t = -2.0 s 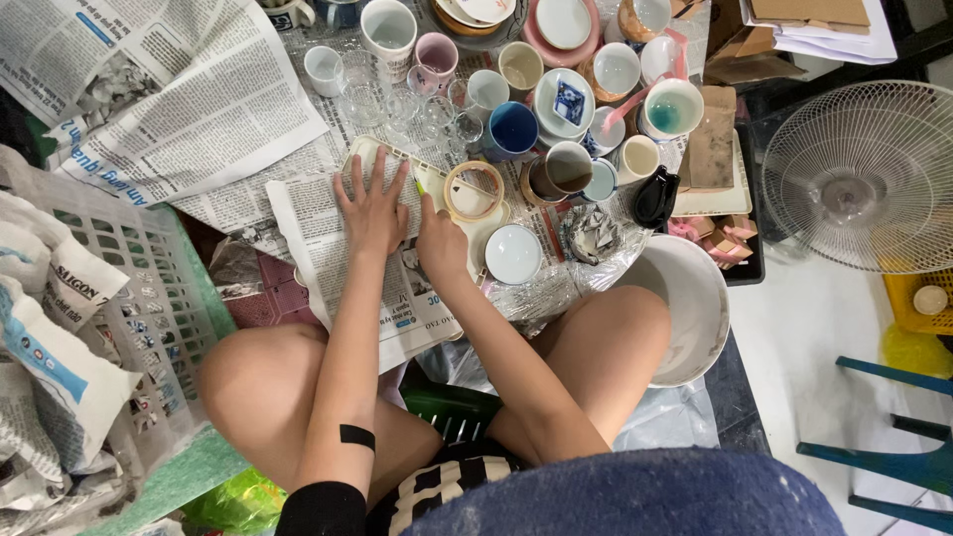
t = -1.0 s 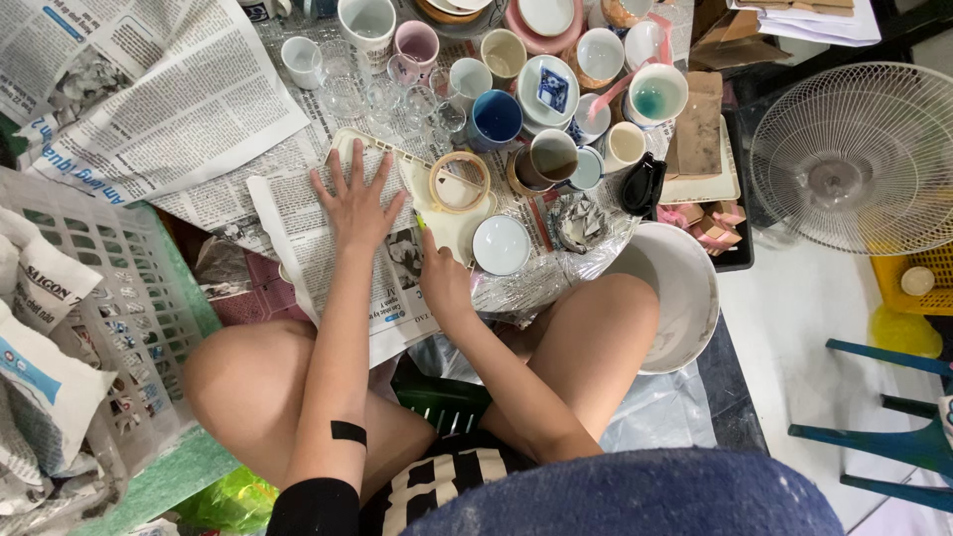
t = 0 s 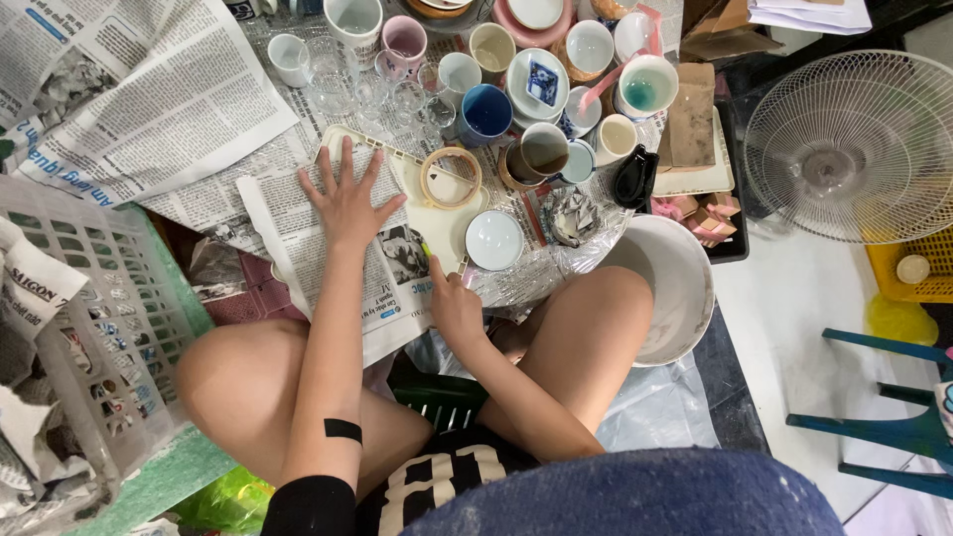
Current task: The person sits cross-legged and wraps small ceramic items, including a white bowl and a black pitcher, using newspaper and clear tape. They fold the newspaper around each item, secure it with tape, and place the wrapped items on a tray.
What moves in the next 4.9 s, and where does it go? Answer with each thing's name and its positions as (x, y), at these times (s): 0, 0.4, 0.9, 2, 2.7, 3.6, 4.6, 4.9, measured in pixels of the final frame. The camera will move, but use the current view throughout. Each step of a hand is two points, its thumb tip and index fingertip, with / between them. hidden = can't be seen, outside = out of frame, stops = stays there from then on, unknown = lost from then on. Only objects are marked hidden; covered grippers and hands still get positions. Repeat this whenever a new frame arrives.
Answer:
yellow-green utility knife: (427, 252) (441, 274) (476, 297) (497, 277) (487, 245) (451, 208) (476, 212) (451, 137)
small newspaper piece: (334, 262) (334, 261) (341, 259) (333, 236) (333, 236) (334, 224) (278, 158) (308, 179)
left hand: (405, 201)/(380, 152) (405, 201)/(380, 151) (405, 201)/(379, 153) (485, 264)/(489, 246) (410, 251)/(378, 222) (404, 250)/(396, 248) (279, 178)/(279, 180) (314, 197)/(310, 191)
right hand: (440, 293)/(437, 257) (453, 303)/(454, 278) (479, 314)/(487, 299) (501, 308)/(483, 295) (464, 269)/(476, 262) (439, 234)/(449, 228) (451, 227)/(477, 213) (432, 166)/(447, 155)

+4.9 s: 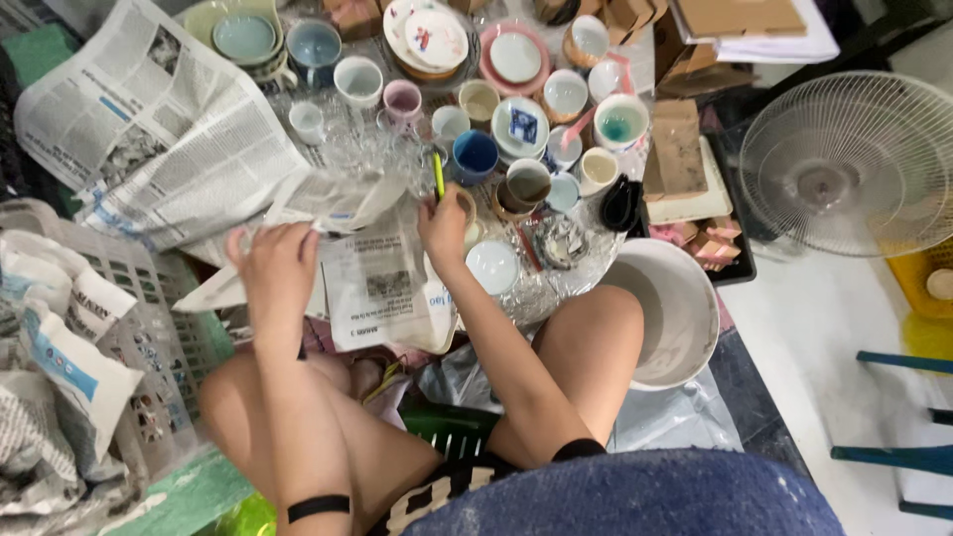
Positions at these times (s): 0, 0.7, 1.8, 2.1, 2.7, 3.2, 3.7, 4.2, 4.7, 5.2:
yellow-green utility knife: (439, 176) (500, 233) (477, 247) stops
small newspaper piece: (305, 216) (232, 160) (365, 207) (436, 224) (481, 234) (499, 231) (504, 236) (451, 235) (313, 234) (349, 254)
larger newspaper sheet: (380, 278) (380, 278) (380, 278) (380, 278) (369, 263) (305, 154) (147, 132) (119, 124) stops
small shallow white bowl: (493, 266) (493, 266) (493, 266) hidden hidden hidden hidden hidden (485, 264) (464, 245)
left hand: (314, 233)/(311, 228) (196, 232)/(205, 242) (416, 278)/(417, 266) (416, 260)/(413, 244) (360, 279)/(308, 242) (257, 176)/(249, 175) (133, 192)/(79, 203) (403, 248)/(346, 198) (279, 257)/(268, 245) (336, 281)/(339, 282)
right hand: (424, 202)/(436, 192) (501, 247)/(495, 262) (441, 244)/(445, 227) (478, 228)/(477, 225) (518, 231)/(532, 235) (530, 229)/(542, 231) (542, 227)/(554, 220) (501, 239)/(497, 229) (489, 260)/(498, 235) (486, 238)/(490, 225)

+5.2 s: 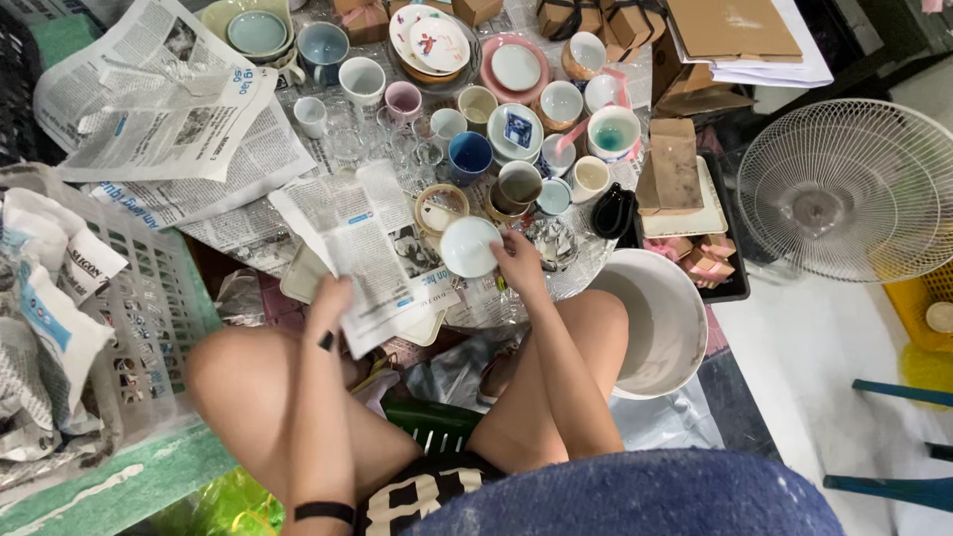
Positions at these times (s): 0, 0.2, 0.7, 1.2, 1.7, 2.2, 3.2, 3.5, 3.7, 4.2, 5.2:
small shallow white bowl: (471, 246) (398, 257) (347, 256) stops
left hand: (344, 279)/(346, 281) (338, 286)/(339, 290) (315, 297)/(305, 277) (331, 319)/(345, 297) (315, 307)/(310, 309) (298, 272)/(271, 256) (386, 295)/(367, 265) (372, 305)/(371, 275) (354, 301)/(371, 280) (349, 293)/(355, 281) (339, 285)/(353, 278)
right hand: (492, 245)/(497, 233) (424, 254)/(425, 246) (387, 256)/(398, 231) (429, 301)/(412, 282) (420, 310)/(413, 305) (408, 261)/(414, 247) (450, 251)/(457, 240) (424, 257)/(425, 241) (394, 289)/(396, 256) (390, 288)/(414, 240) (404, 303)/(370, 277)

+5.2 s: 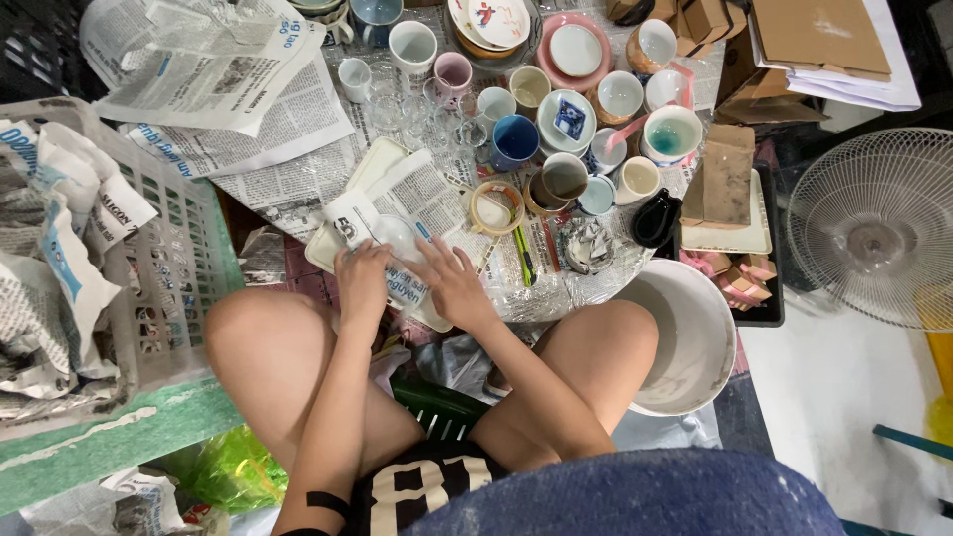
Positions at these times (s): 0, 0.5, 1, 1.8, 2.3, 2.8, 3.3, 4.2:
left hand: (377, 262)/(391, 256) (398, 263)/(393, 231) (382, 249)/(365, 231) (381, 299)/(393, 254) (394, 280)/(403, 262) (385, 253)/(382, 255) (415, 294)/(393, 260) (356, 255)/(354, 253)
right hand: (438, 287)/(409, 257) (425, 292)/(407, 264) (424, 287)/(405, 266) (411, 305)/(395, 275) (419, 283)/(406, 260) (419, 274)/(417, 265) (422, 266)/(420, 255) (413, 259)/(429, 226)

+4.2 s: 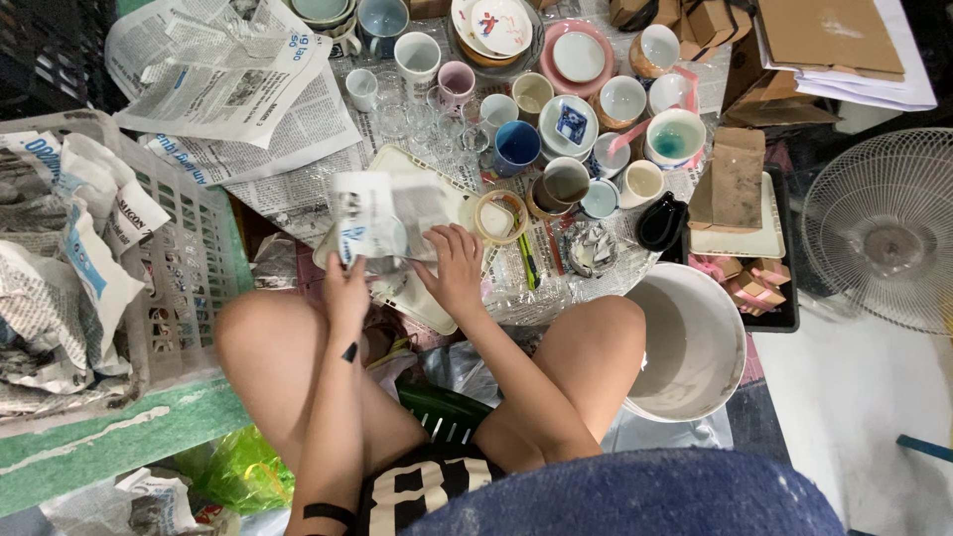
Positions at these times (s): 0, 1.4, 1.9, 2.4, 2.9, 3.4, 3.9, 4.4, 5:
small newspaper piece: (390, 219) (447, 213) (437, 224) (431, 221) (408, 228) (405, 223) (408, 225) (417, 227) (429, 236)
small shallow white bowl: (387, 240) (448, 240) (443, 248) (440, 242) hidden hidden hidden hidden hidden
left hand: (361, 260)/(359, 258) (439, 282)/(433, 274) (429, 280)/(437, 279) (427, 271)/(431, 270) (423, 274)/(429, 272) (424, 271)/(429, 272) (420, 273)/(425, 274) (425, 272)/(425, 263) (422, 265)/(425, 265)
right hand: (416, 262)/(431, 230) (449, 257)/(449, 261) (439, 262)/(442, 274) (440, 260)/(439, 270) (439, 263)/(441, 228) (449, 263)/(448, 254) (434, 257)/(446, 243) (440, 256)/(436, 261) (432, 268)/(431, 264)

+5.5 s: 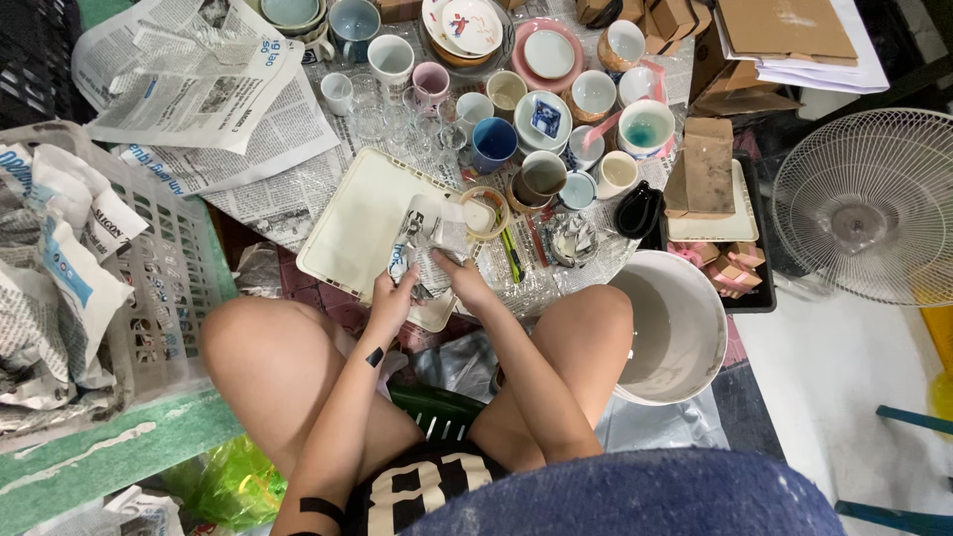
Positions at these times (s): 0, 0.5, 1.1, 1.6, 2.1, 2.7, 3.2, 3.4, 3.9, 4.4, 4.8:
small newspaper piece: (427, 243) (413, 249) (403, 255) (414, 251) (426, 270) (418, 275) (413, 277) (418, 273) (421, 281) (428, 282) (445, 252)
left hand: (416, 267)/(419, 273) (401, 275)/(405, 265) (396, 276)/(399, 261) (434, 289)/(407, 255) (414, 284)/(413, 275) (414, 284)/(413, 278) (404, 285)/(404, 239) (410, 286)/(404, 238) (384, 255)/(419, 251) (406, 261)/(406, 254) (446, 293)/(422, 241)
right hand: (436, 256)/(433, 250) (448, 270)/(434, 237) (428, 264)/(422, 251) (429, 266)/(432, 246) (440, 260)/(434, 253) (438, 264)/(423, 237) (442, 257)/(419, 248) (432, 259)/(429, 235) (425, 273)/(424, 256) (428, 273)/(434, 264) (458, 248)/(449, 244)

